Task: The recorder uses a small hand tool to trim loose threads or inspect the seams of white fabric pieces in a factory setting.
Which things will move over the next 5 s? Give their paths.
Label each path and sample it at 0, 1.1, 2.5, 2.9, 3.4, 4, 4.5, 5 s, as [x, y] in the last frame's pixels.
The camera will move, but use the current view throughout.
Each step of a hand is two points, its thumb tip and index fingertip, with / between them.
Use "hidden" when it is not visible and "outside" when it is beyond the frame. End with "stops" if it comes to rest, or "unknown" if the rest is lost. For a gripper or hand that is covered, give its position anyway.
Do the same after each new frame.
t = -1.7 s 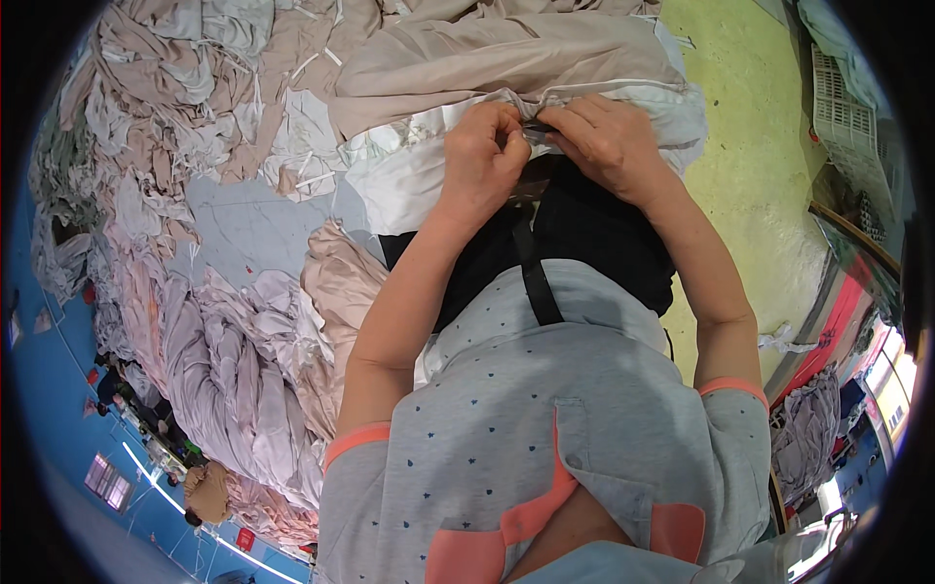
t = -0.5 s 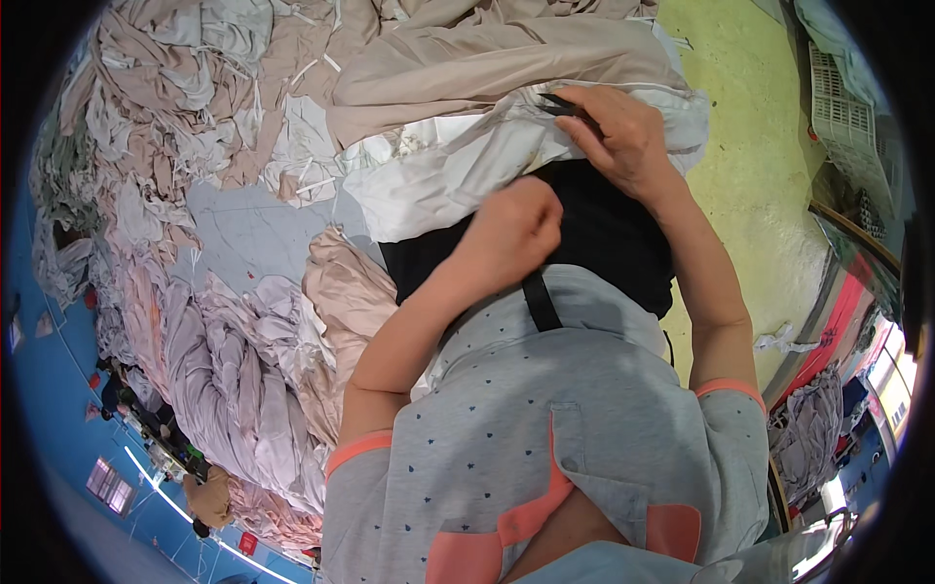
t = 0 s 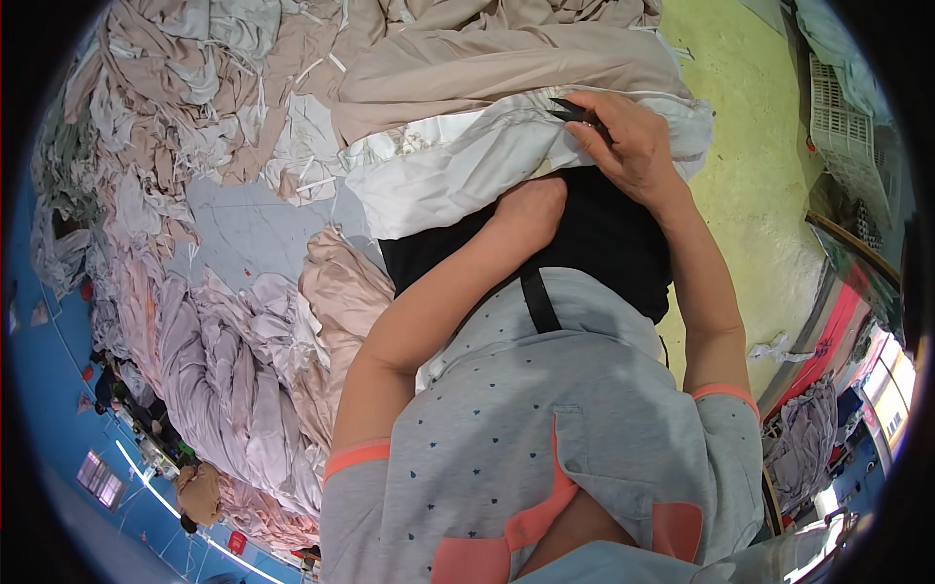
beige and white fabric cover: [511, 96] [526, 75] [521, 81] [519, 83] [518, 84] [490, 94] [478, 91] [476, 85]
small black thread snips: [573, 112] [565, 123] [554, 130] [552, 130] [576, 114] [642, 83] [701, 62] [710, 63]
left hand: [549, 205]/[546, 195] [520, 101]/[523, 113] [532, 116]/[540, 121] [531, 119]/[541, 123] [532, 113]/[541, 119] [443, 150]/[440, 148] [355, 190]/[351, 189] [358, 168]/[363, 159]
right hand: [575, 126]/[574, 97] [570, 139]/[568, 108] [561, 142]/[556, 116] [561, 141]/[556, 118] [572, 133]/[569, 106] [611, 104]/[623, 100] [665, 73]/[665, 75] [680, 71]/[683, 77]

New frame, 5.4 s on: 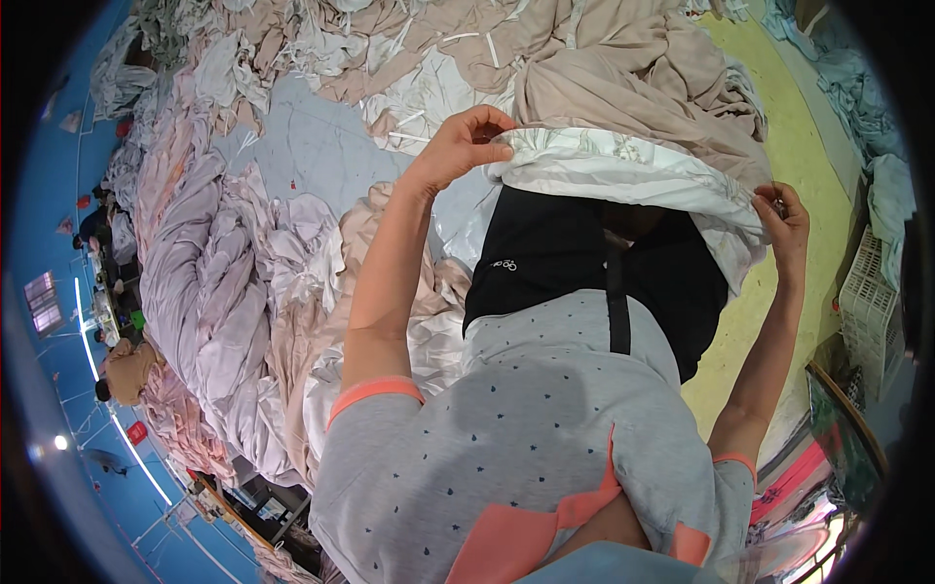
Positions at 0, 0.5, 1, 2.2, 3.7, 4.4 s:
beige and white fabric cover: [638, 120] [635, 122] [640, 126] [658, 131] [653, 136] [650, 146]
small black thread snips: [779, 209] [770, 207] [828, 231] [628, 181] [626, 181] [627, 206]
left hand: [512, 154]/[515, 131] [510, 139]/[508, 141] [530, 148]/[524, 143] [598, 172]/[605, 169] [601, 172]/[605, 169] [595, 194]/[602, 190]
right hand: [757, 200]/[760, 191] [753, 200]/[757, 188] [812, 222]/[813, 222] [625, 195]/[629, 174] [626, 192]/[629, 176] [629, 221]/[636, 199]

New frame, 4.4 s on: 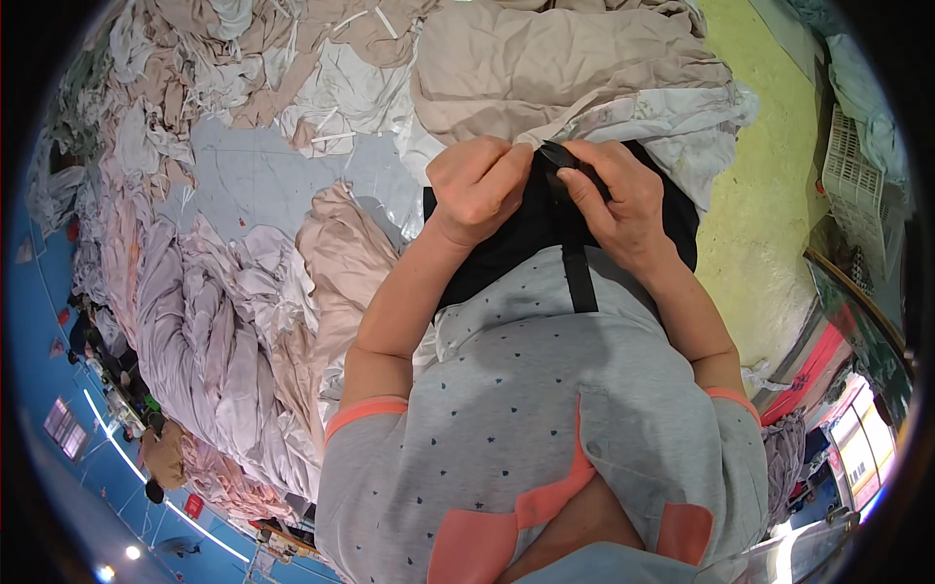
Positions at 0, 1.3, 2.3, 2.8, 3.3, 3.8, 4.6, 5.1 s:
beige and white fabric cover: [570, 82] [562, 79] [562, 103] [554, 96] [577, 70] [583, 60] stops
small black thread snips: [561, 158] [587, 138] [580, 201] [523, 181] [631, 172] [600, 157] [672, 178] [673, 177]
left hand: [521, 154]/[527, 150] [513, 169]/[516, 170] [531, 181]/[540, 194] [538, 209]/[552, 212] [453, 96]/[470, 109] [425, 85]/[444, 98] [572, 131]/[570, 111] [570, 145]/[562, 134]
right hand: [568, 174]/[569, 148] [578, 143]/[577, 115] [574, 217]/[583, 187] [519, 203]/[523, 183] [625, 178]/[625, 169] [610, 166]/[602, 141] [658, 165]/[648, 151] [656, 164]/[647, 150]

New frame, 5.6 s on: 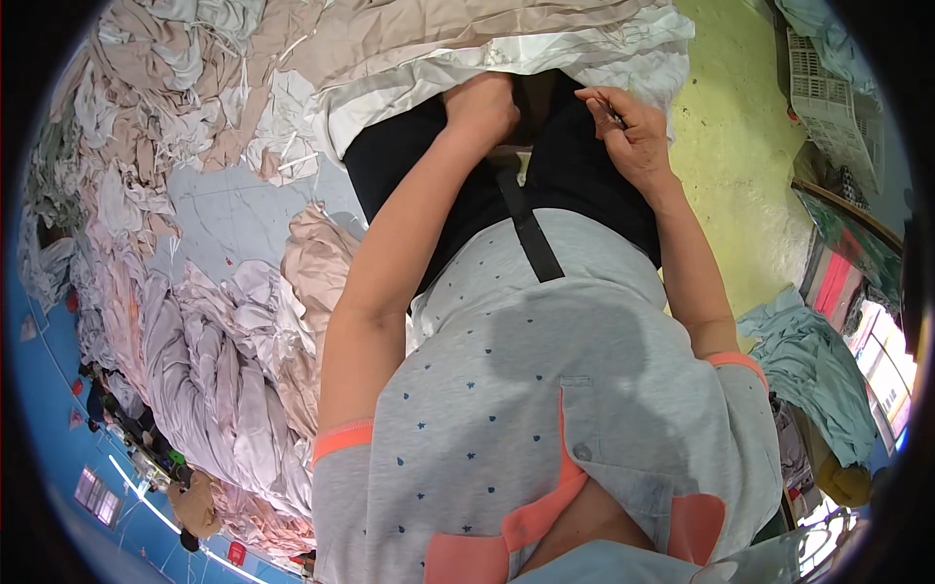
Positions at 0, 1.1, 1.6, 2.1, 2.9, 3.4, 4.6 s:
beige and white fabric cover: [497, 35] [505, 7] [478, 17] [477, 40] [464, 46] [454, 49] [441, 58]
small black thread snips: [614, 114] [594, 49] [642, 64] [659, 82] [693, 99] [446, 137] [505, 166]
left hand: [508, 114]/[503, 101] [373, 86]/[369, 61] [334, 129]/[331, 118] [325, 167]/[323, 162] [332, 182]/[324, 171] [384, 181]/[374, 176] [414, 184]/[417, 184]
right hand: [596, 110]/[582, 94] [591, 52]/[577, 16] [647, 60]/[632, 42] [659, 76]/[656, 64] [677, 95]/[673, 80] [435, 153]/[422, 138] [482, 171]/[455, 120]

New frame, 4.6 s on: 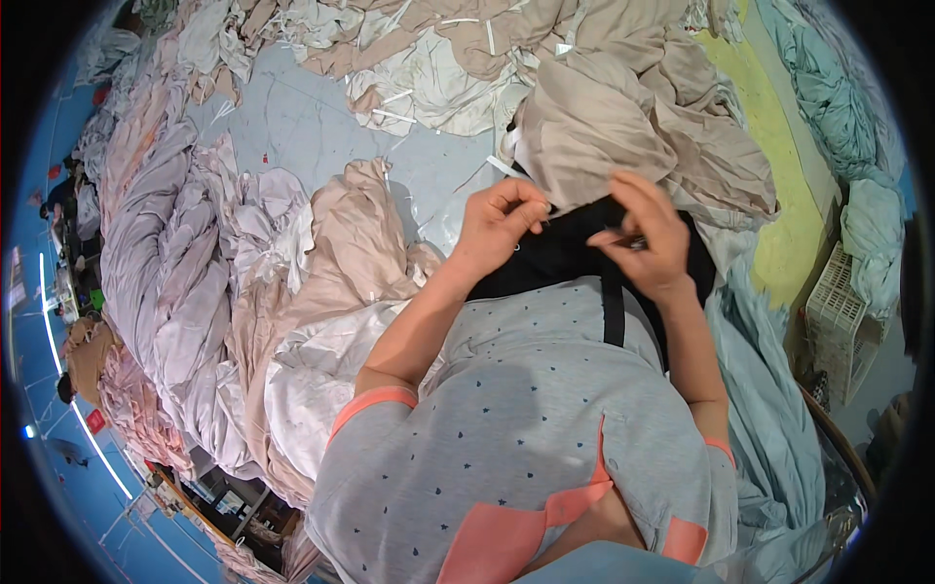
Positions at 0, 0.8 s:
beige and white fabric cover: [628, 131] [776, 208]
small black thread snips: [628, 238] [892, 366]
left hand: [542, 204]/[543, 205] [683, 148]/[686, 134]
right hand: [605, 230]/[619, 183] [874, 328]/[885, 320]

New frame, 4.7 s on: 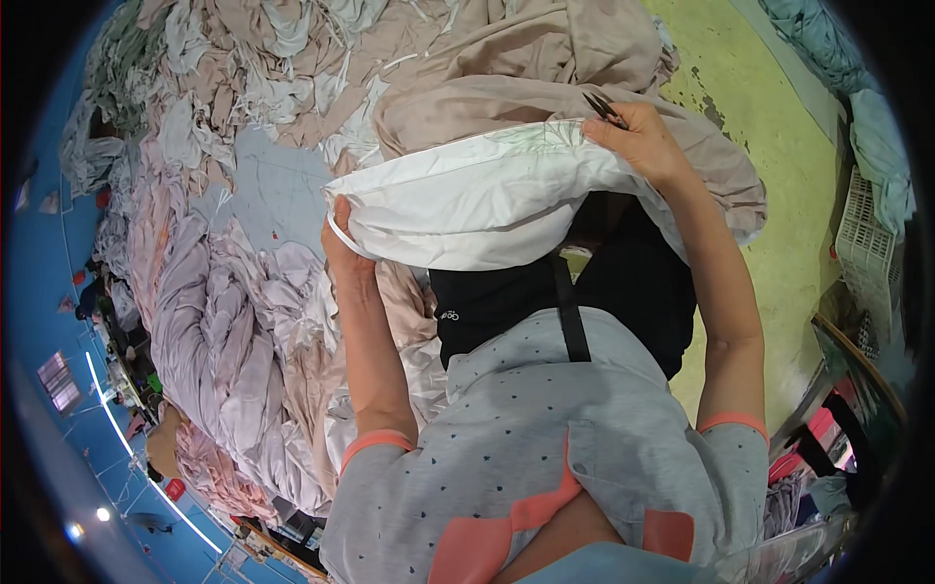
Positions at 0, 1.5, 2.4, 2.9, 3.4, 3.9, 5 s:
beige and white fabric cover: [526, 143] [537, 161] [676, 135] [731, 284] [597, 171] [529, 182] [531, 177]
small black thread snips: [605, 111] [599, 170] [610, 179] hidden hidden hidden [842, 310]
left hand: [342, 196]/[359, 177] [336, 202]/[351, 187] [552, 200]/[541, 178] [504, 234]/[500, 221] [382, 204]/[372, 212] [396, 240]/[388, 239] [378, 208]/[369, 206]
right hand: [584, 127]/[591, 142] [589, 198]/[592, 171] [549, 219]/[537, 116] unknown

